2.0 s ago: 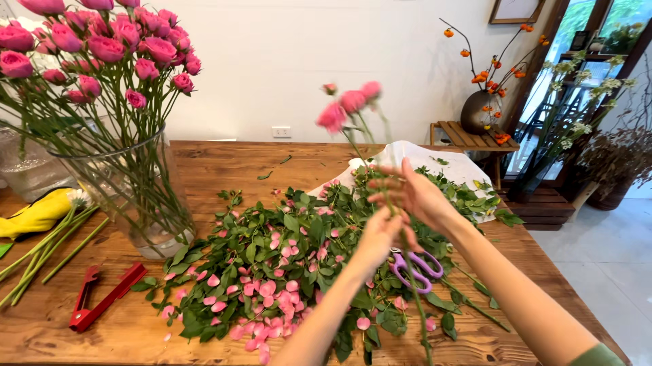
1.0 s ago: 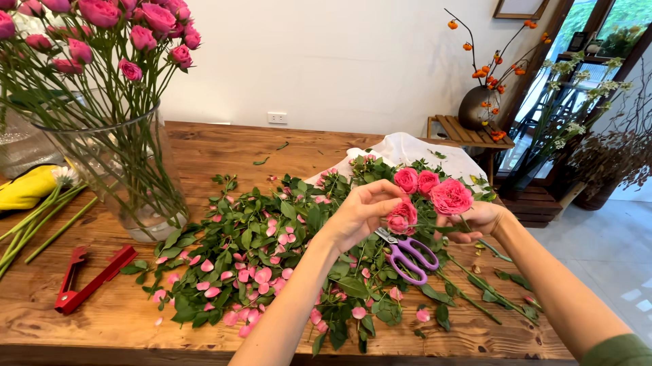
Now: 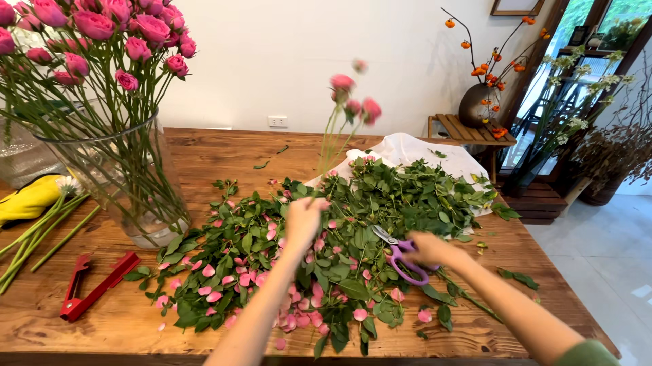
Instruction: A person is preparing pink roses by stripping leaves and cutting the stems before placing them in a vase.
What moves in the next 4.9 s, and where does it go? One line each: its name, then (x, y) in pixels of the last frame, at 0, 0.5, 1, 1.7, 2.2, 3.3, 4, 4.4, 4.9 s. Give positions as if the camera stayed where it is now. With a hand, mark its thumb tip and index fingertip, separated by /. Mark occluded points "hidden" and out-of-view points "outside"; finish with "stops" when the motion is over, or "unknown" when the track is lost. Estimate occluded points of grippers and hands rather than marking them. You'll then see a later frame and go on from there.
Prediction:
pink spray rose stem: (321, 178) (300, 201) (305, 212) (309, 213) (307, 211) (295, 209) (272, 177) (262, 180) (268, 202)
purple-handled scissors: (402, 254) (406, 247) (381, 209) (386, 209) (391, 210) (399, 215) (434, 272) (433, 291) (438, 284)
left hand: (326, 202)/(332, 210) (287, 224)/(293, 234) (300, 224)/(305, 235) (305, 227)/(305, 237) (298, 223)/(304, 232) (283, 220)/(288, 216) (261, 165)/(276, 173) (263, 181)/(277, 185) (268, 202)/(281, 198)
right hand: (399, 265)/(405, 246) (391, 264)/(396, 247) (398, 184)/(359, 205) (405, 180)/(364, 204) (401, 187)/(369, 210) (393, 225)/(397, 208) (428, 242)/(412, 288) (417, 277)/(431, 320) (418, 284)/(437, 302)

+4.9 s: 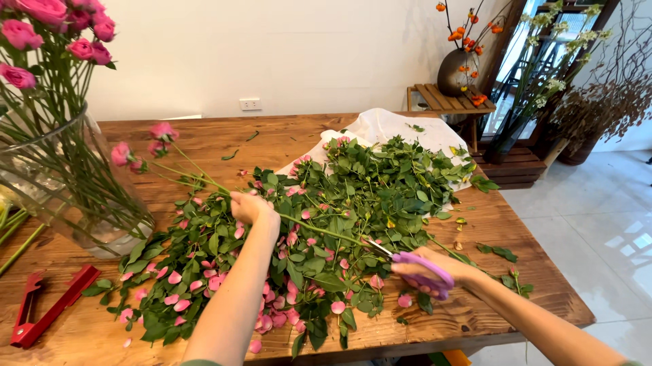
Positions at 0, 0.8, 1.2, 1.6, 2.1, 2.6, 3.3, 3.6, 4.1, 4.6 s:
pink spray rose stem: (232, 195) (372, 220) (353, 212) (231, 246) (254, 189) (334, 240) (348, 307) (359, 299) (353, 296) (361, 291)
left hand: (232, 195)/(246, 190) (380, 238)/(391, 250) (305, 197)/(307, 184) (217, 165)/(217, 172) (214, 166)/(218, 160) (236, 238)/(244, 234) (273, 279)/(285, 272) (287, 295)/(299, 277) (327, 299)/(323, 274) (337, 270)/(336, 267)
right hand: (393, 269)/(413, 285) (351, 184)/(347, 169) (326, 205)/(310, 186) (205, 236)/(188, 215) (210, 163)/(203, 171) (311, 243)/(318, 240) (305, 301)/(302, 301) (320, 294)/(318, 296) (310, 289)/(304, 286) (415, 276)/(409, 246)

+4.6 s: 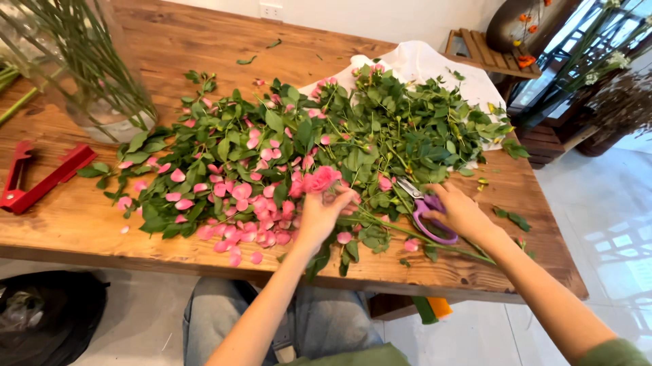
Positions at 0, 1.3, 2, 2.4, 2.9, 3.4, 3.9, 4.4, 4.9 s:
pink spray rose stem: (372, 219) (361, 202) (339, 199) (364, 196) (370, 201) (371, 186) (397, 184) (398, 183) (368, 207)
purple-handled scissors: (428, 213) (422, 229) (351, 198) (377, 179) (394, 173) (395, 197) (395, 197) (395, 197) (392, 188)
left hand: (351, 194)/(350, 191) (339, 173)/(344, 178) (280, 196)/(286, 200) (304, 167)/(310, 160) (315, 167)/(316, 162) (318, 160)/(317, 157) (309, 161)/(324, 154) (334, 175)/(335, 147) (290, 169)/(291, 149)
right hand: (424, 218)/(424, 189) (426, 241)/(411, 212) (350, 211)/(338, 183) (365, 196)/(359, 171) (378, 187)/(382, 162) (326, 183)/(328, 161) (361, 168)/(356, 161) (359, 150)/(345, 142) (406, 200)/(407, 192)

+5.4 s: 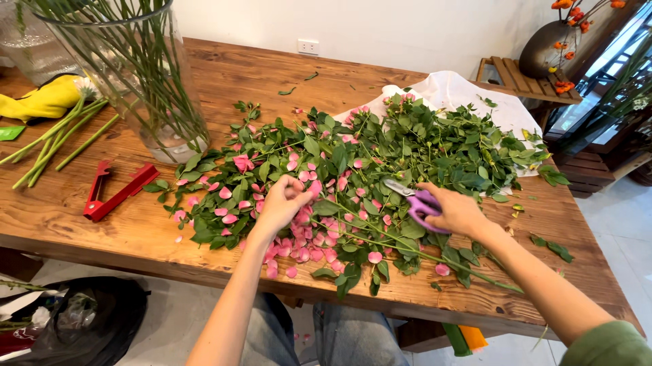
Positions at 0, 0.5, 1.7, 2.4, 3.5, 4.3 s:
pink spray rose stem: (387, 236) (402, 239) (387, 241) (411, 175) (366, 175) (397, 176)
purple-handled scissors: (420, 205) (434, 231) (397, 238) (428, 159) (427, 228) (428, 228)
left hand: (314, 197)/(306, 191) (330, 190)/(324, 179) (315, 194)/(312, 190) (373, 168)/(367, 123) (307, 163)/(303, 150) (382, 172)/(380, 154)
right hand: (425, 221)/(416, 190) (415, 249)/(420, 215) (401, 251)/(383, 231) (429, 164)/(410, 145) (427, 241)/(413, 217) (341, 168)/(332, 165)

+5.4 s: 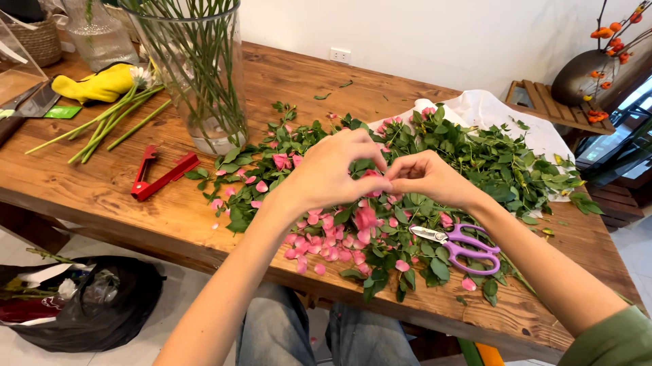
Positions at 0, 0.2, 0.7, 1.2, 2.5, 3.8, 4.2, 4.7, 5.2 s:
pink spray rose stem: (428, 198) (427, 199) (443, 193) (441, 182) (459, 183) (448, 179) (449, 179) (452, 182) (445, 189)
left hand: (387, 182)/(382, 176) (373, 185)/(364, 180) (357, 171)/(362, 170) (352, 155)/(351, 150) (405, 142)/(401, 141) (398, 147)/(396, 149) (392, 148)/(394, 156) (351, 150)/(350, 130) (407, 173)/(402, 149)
right hand: (388, 191)/(384, 187) (380, 186)/(376, 184) (372, 172)/(369, 171) (395, 159)/(387, 156) (412, 145)/(393, 135) (401, 139)/(393, 142) (396, 140)/(389, 140) (405, 139)/(394, 137) (395, 140)/(388, 120)

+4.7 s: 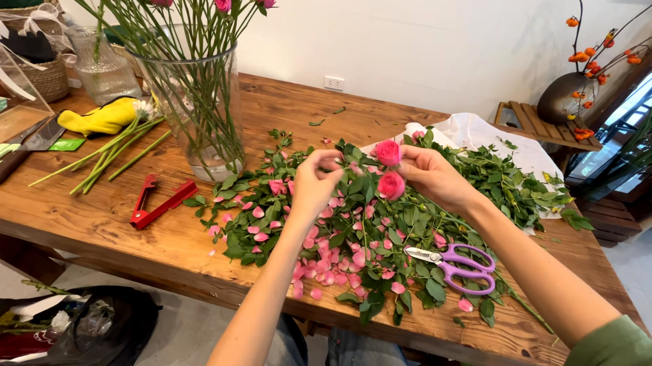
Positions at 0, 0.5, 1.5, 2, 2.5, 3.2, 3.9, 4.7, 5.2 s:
pink spray rose stem: (438, 203) (432, 211) (440, 209) (438, 204) (435, 199) (443, 196) (447, 199) stops
left hand: (343, 176)/(341, 156) (394, 197)/(389, 173) (396, 186)/(395, 177) (357, 163)/(352, 157) (373, 171)/(367, 181) (354, 170)/(353, 170) (394, 172)/(386, 174) (388, 165)/(387, 172) (347, 156)/(352, 149)
right hand: (392, 164)/(382, 163) (382, 165)/(375, 147) (403, 191)/(396, 191) (392, 184)/(385, 185) (377, 178)/(375, 172) (399, 160)/(393, 163) (389, 168)/(387, 167) (396, 167)/(392, 170) (403, 163)/(399, 168)

